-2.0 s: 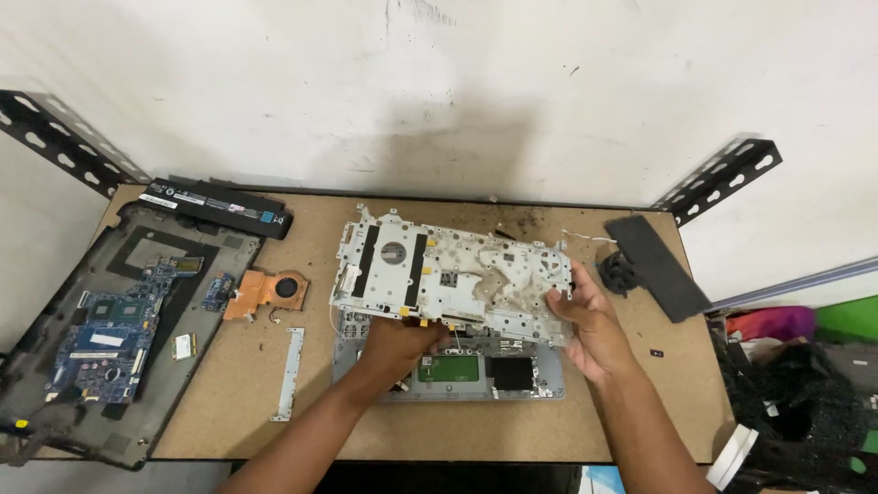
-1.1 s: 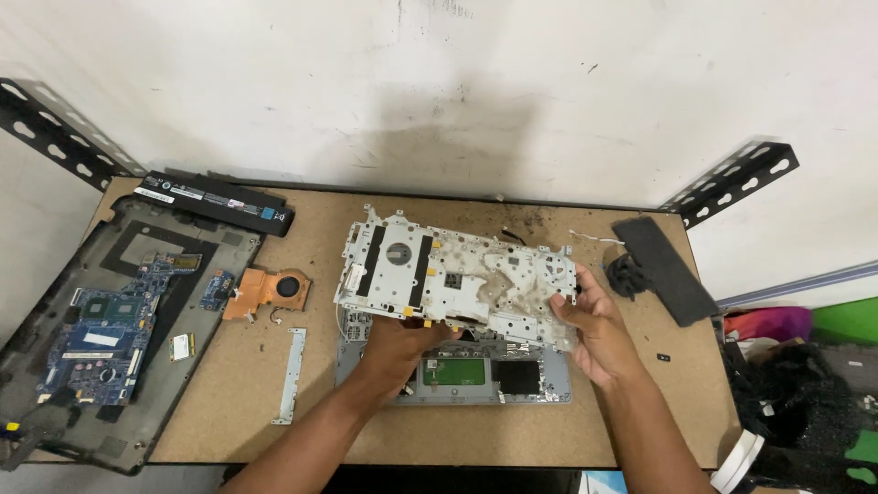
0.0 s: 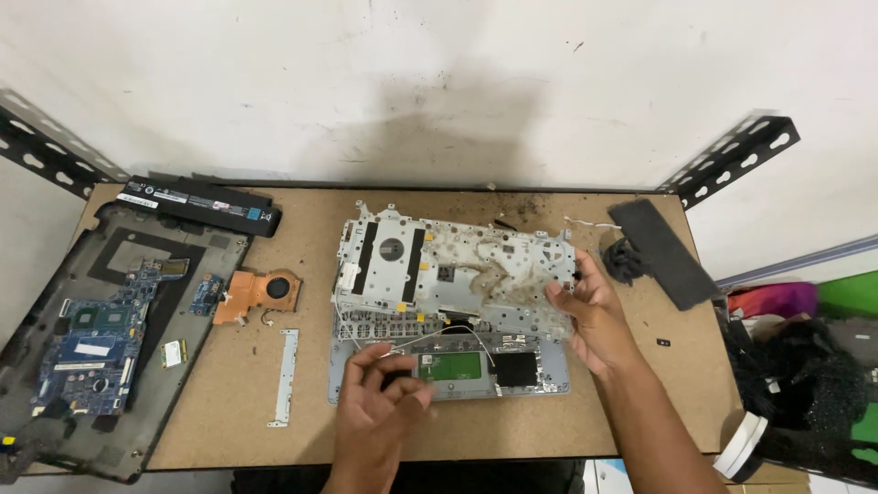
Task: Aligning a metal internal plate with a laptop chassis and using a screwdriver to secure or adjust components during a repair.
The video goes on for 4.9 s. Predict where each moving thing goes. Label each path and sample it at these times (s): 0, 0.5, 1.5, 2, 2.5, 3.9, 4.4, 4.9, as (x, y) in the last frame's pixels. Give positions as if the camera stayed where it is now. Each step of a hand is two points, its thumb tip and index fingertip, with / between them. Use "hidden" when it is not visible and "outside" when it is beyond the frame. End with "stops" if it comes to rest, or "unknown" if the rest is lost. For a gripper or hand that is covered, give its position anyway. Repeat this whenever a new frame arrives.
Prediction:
perforated metal plate: (454, 273) (456, 271) (452, 283) (454, 282) (453, 287) (444, 296) stops
thin white cable: (436, 335) (475, 334) (473, 339) (476, 339) (479, 341) (439, 354) stops
left hand: (426, 390)/(390, 352) (459, 327)/(459, 315) (466, 336)/(466, 330) (463, 336)/(469, 333) (459, 334)/(463, 332) (355, 310)/(348, 286) (354, 304)/(356, 290) (392, 327)/(396, 321)
right hand: (546, 289)/(559, 241) (549, 294)/(561, 242) (545, 292)/(551, 248) (544, 295)/(554, 246) (538, 295)/(552, 244) (532, 301)/(541, 260) (526, 297)/(543, 263) (529, 293)/(536, 267)

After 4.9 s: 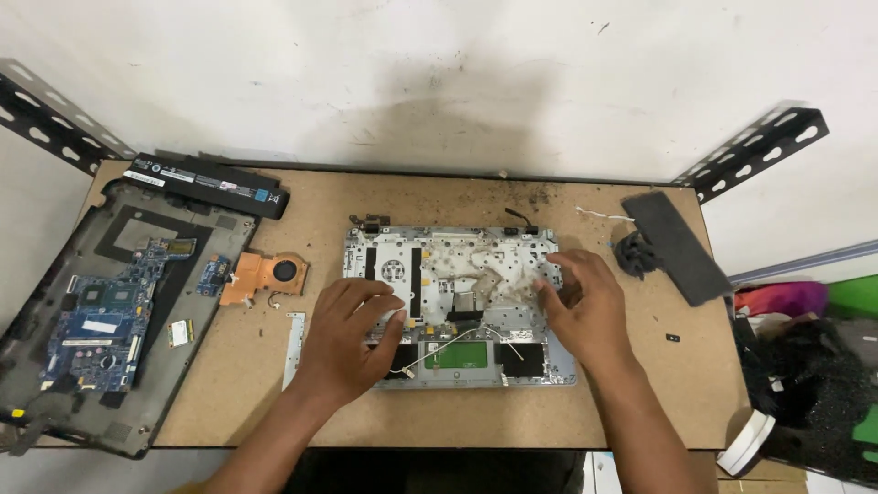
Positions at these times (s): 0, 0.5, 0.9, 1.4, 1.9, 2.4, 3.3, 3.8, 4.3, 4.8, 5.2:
left hand: (401, 314)/(405, 308) (414, 298)/(421, 276) (417, 300)/(420, 276) (416, 297)/(401, 261) (415, 289)/(400, 259) (416, 293)/(408, 257) (416, 297)/(417, 265) (424, 315)/(416, 268) (430, 324)/(418, 263) stops
right hand: (540, 283)/(547, 257) (536, 276)/(540, 258) (535, 276)/(539, 261) (531, 277)/(538, 261) (530, 268)/(533, 248) (530, 265)/(533, 243) (521, 290)/(522, 253) (520, 292)/(524, 252) (499, 340)/(507, 330) (501, 341)/(517, 360) (505, 372)/(507, 363)

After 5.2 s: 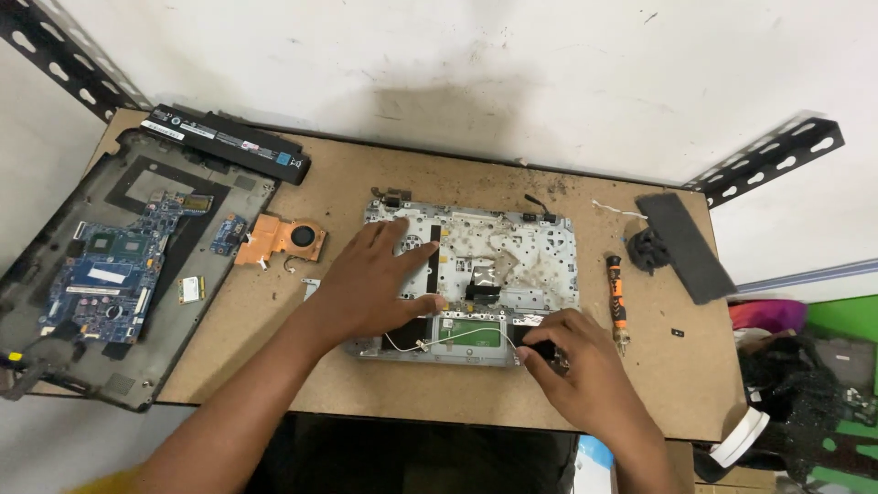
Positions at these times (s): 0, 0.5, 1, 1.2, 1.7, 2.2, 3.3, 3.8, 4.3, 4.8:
left hand: (445, 302)/(433, 243) (429, 292)/(433, 246) (434, 290)/(436, 248) (438, 289)/(436, 248) (434, 290)/(435, 252) stops
right hand: (521, 351)/(522, 344) (546, 325)/(546, 303) (586, 324)/(581, 294) (581, 327)/(571, 300) (582, 312)/(568, 291) (577, 292)/(581, 261) (578, 294)/(567, 248) (568, 294)/(569, 265) (565, 290)/(557, 239) (564, 290)/(553, 240)

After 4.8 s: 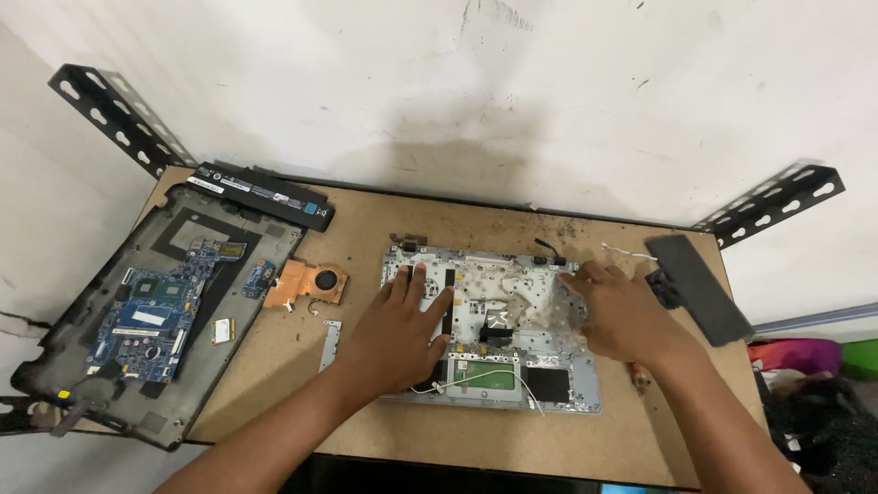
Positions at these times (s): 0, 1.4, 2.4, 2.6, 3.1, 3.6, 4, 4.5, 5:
left hand: (447, 336)/(450, 294) (440, 343)/(448, 289) (443, 337)/(452, 295) (444, 336)/(451, 295) (445, 336)/(452, 294) (445, 338)/(451, 295) (443, 338)/(451, 298) (444, 339)/(450, 297) (417, 327)/(427, 298)
right hand: (576, 332)/(564, 283) (581, 334)/(563, 278) (574, 330)/(570, 272) (577, 331)/(573, 272) (575, 332)/(570, 276) (583, 332)/(579, 283) (580, 330)/(578, 287) (581, 332)/(577, 299) (577, 333)/(569, 301)

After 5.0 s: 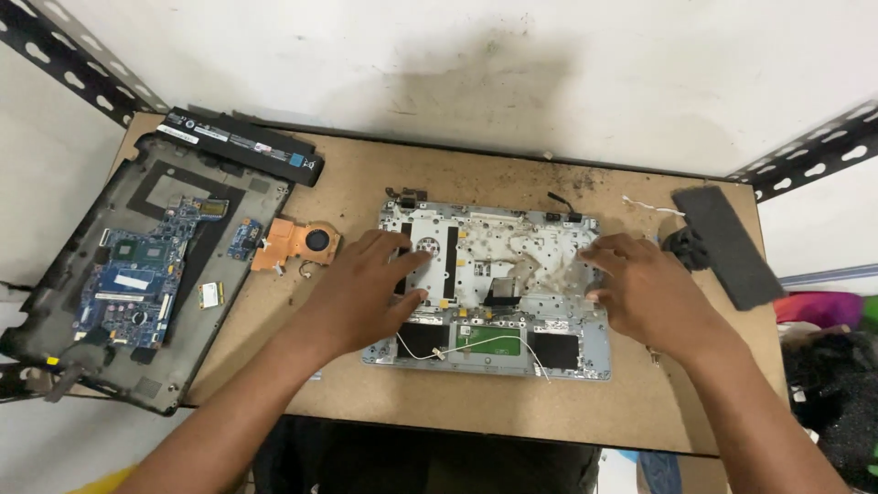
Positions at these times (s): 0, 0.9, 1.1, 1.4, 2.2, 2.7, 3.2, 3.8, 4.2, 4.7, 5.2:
left hand: (414, 292)/(425, 260) (395, 304)/(425, 285) (368, 304)/(424, 284) (370, 304)/(425, 285) (386, 297)/(418, 291) (424, 297)/(422, 291) (461, 300)/(437, 269) (467, 302)/(450, 264) (467, 301)/(450, 265) (463, 303)/(455, 253) (468, 301)/(451, 263)
right hand: (589, 297)/(582, 262) (599, 296)/(577, 257) (588, 297)/(579, 258) (594, 282)/(579, 260) (583, 304)/(579, 264) (589, 312)/(579, 262) (593, 311)/(580, 263) (596, 314)/(581, 265) (595, 306)/(582, 263) stops

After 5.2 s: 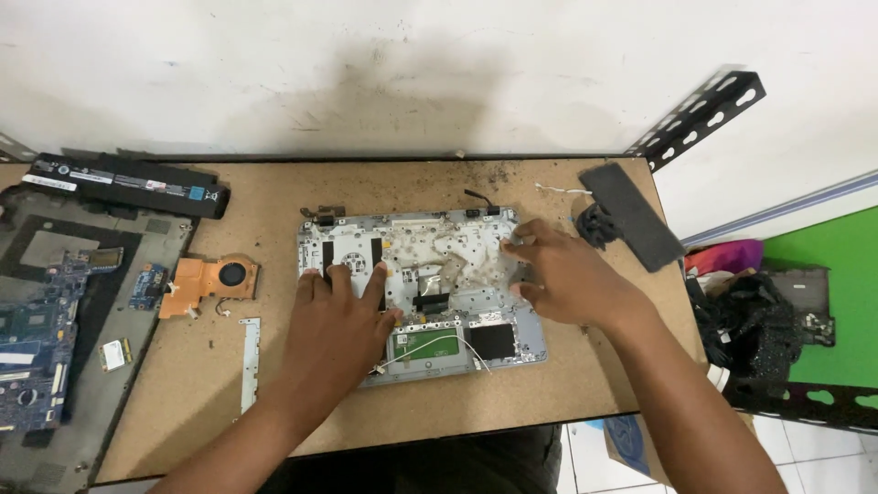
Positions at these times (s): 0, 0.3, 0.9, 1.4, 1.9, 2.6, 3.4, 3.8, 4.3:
left hand: (400, 308)/(379, 274) (399, 310)/(378, 273) (399, 310)/(377, 272) (398, 312)/(377, 275) (397, 309)/(377, 275) (395, 316)/(379, 265) (388, 296)/(370, 253) (386, 288)/(364, 246) (369, 287)/(354, 252)
right hand: (519, 290)/(506, 251) (516, 291)/(507, 251) (512, 293)/(504, 251) (507, 286)/(499, 243) (511, 283)/(504, 249) (502, 277)/(503, 254) stops

